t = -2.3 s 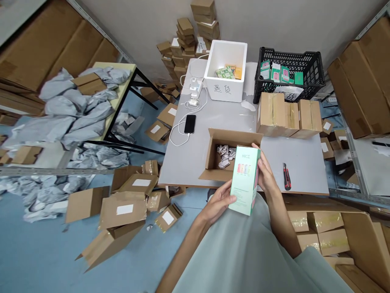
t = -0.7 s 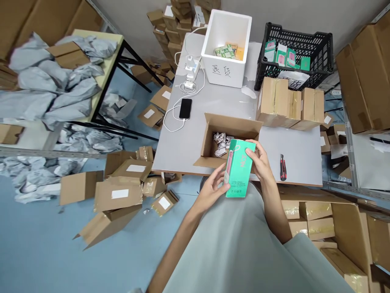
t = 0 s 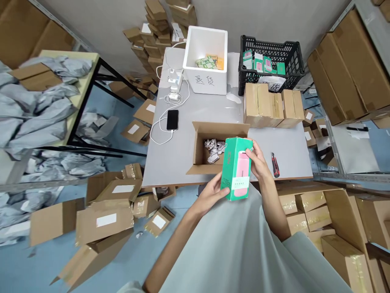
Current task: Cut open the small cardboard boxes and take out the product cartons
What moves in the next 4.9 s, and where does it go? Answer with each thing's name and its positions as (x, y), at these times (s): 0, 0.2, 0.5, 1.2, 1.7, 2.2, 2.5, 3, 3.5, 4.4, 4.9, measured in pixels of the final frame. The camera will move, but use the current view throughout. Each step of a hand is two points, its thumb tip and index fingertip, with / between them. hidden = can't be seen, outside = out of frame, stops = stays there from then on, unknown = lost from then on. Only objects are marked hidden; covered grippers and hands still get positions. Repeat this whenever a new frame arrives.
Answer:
green and pink product carton: (237, 168) (237, 164) (233, 167) (231, 167) (234, 165) (231, 166) (227, 163) (227, 164) (227, 170) (229, 162) (232, 162)
left hand: (228, 188)/(231, 170) (232, 182)/(227, 162) (222, 188)/(226, 169) (222, 185)/(226, 170) (230, 183)/(225, 160) (220, 184)/(222, 165) (219, 181)/(220, 166) (217, 181)/(219, 164) (210, 185)/(219, 174) (219, 177)/(220, 165) (207, 161)/(216, 162)
right hand: (245, 150)/(243, 141) (243, 149)/(245, 141) (248, 150)/(243, 140) (240, 154)/(241, 136) (238, 152)/(243, 140) (237, 155)/(237, 139) (234, 153)/(237, 136) (233, 152)/(235, 141) (236, 155)/(234, 140) (236, 153)/(238, 139) (236, 177)/(243, 158)

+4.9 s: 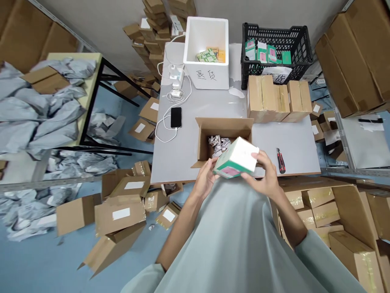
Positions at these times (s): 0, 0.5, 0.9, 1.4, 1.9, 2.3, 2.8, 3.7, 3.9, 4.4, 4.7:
green and pink product carton: (236, 160) (223, 174) (236, 169) (239, 149) (245, 145) (240, 145) (242, 147) (234, 143) (236, 144) (233, 129) (244, 118)
left hand: (210, 158)/(220, 159) (215, 142)/(225, 145) (214, 145)/(224, 150) (228, 164)/(227, 167) (231, 161)/(237, 159) (242, 170)/(229, 156) (237, 170)/(230, 152) (222, 163)/(215, 149) (222, 161)/(217, 151) (236, 131)/(228, 123) (252, 112)/(243, 107)
right hand: (240, 175)/(247, 155) (228, 207)/(219, 199) (242, 186)/(248, 165) (242, 127)/(237, 137) unknown

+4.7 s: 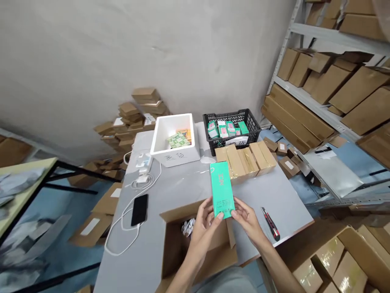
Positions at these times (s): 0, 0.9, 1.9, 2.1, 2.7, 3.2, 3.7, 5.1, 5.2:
green and pink product carton: (222, 190) (243, 125) stops
open cardboard box with crumpled paper: (195, 244) (195, 244) (186, 254) outside hidden outside stops
left hand: (221, 211)/(213, 198) (247, 146)/(244, 140) (157, 261)/(169, 254) outside unknown
right hand: (230, 213)/(229, 196) (256, 131)/(256, 133) (229, 232)/(229, 233) unknown

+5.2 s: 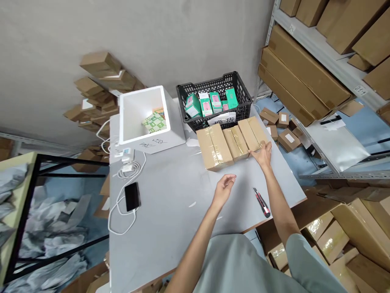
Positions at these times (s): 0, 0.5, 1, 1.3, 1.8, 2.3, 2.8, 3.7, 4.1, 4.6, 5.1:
small taped cardboard box with white label: (253, 134) (266, 167) (192, 239) (171, 248) (177, 243) (188, 246) (193, 235) (192, 230) stops
left hand: (235, 179)/(235, 177) (239, 212)/(239, 206) (165, 223)/(171, 217) (147, 254)/(149, 243) (145, 259)/(155, 246) (159, 258)/(167, 248) (165, 258)/(173, 251) (169, 246)/(171, 241) (157, 261)/(169, 251) (182, 266)/(185, 261) (184, 265)/(182, 259)
right hand: (249, 150)/(262, 141) (264, 180)/(278, 174) (201, 272)/(208, 241) (191, 271)/(185, 244) (192, 267)/(203, 228) (201, 236)/(210, 235) (211, 238)/(217, 228) (206, 226)/(214, 221) (217, 228)/(221, 226) (216, 246)/(217, 247) (220, 240)/(222, 229)

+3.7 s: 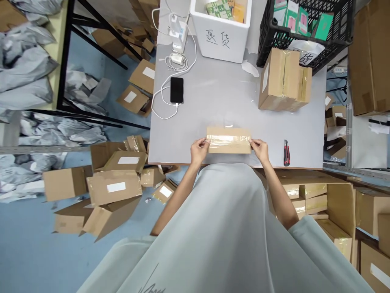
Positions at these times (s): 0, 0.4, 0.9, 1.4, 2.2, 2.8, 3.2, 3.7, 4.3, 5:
small taped cardboard box with white label: (229, 140) (228, 142) (228, 142) (230, 142) (231, 141) (231, 140) (229, 143) (229, 143) (230, 130) (228, 124)
left hand: (209, 140)/(208, 139) (198, 145)/(202, 147) (210, 161)/(211, 160) (212, 160)/(210, 157) (210, 146)/(207, 139) (206, 153)/(210, 148) (209, 139)/(208, 137) (209, 139)/(208, 137) (215, 128)/(211, 124) (214, 132)/(210, 126)
right hand: (249, 139)/(248, 142) (255, 145)/(251, 150) (243, 160)/(241, 162) (246, 158)/(247, 154) (249, 145)/(249, 140) (248, 154)/(247, 151) (250, 142)/(247, 145) (249, 142)/(248, 144) (255, 120)/(250, 128) unknown

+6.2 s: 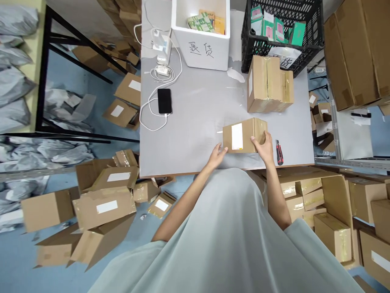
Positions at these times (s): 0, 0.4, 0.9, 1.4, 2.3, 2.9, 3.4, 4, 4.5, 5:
small taped cardboard box with white label: (244, 136) (237, 141) (208, 145) (232, 138) (209, 144) stops
larger taped cardboard box: (264, 83) (264, 83) (264, 83) (264, 83) (264, 83) (264, 83) (264, 83) (265, 89) (273, 86) (273, 87)
left hand: (230, 147)/(227, 144) (218, 148)/(218, 148) (191, 151)/(189, 148) (223, 151)/(228, 148) (192, 149)/(194, 148) (190, 154)/(189, 148) (224, 117)/(218, 109) (261, 101)/(255, 95) (271, 99)/(264, 93) (218, 141)/(210, 132)
right hand: (251, 138)/(263, 130) (254, 140)/(257, 134) (225, 146)/(222, 144) (242, 139)/(244, 134) (215, 148)/(233, 134) (217, 149)/(222, 141) (274, 113)/(277, 115) (288, 103)/(286, 106) (291, 104)/(292, 109) (274, 149)/(276, 150)

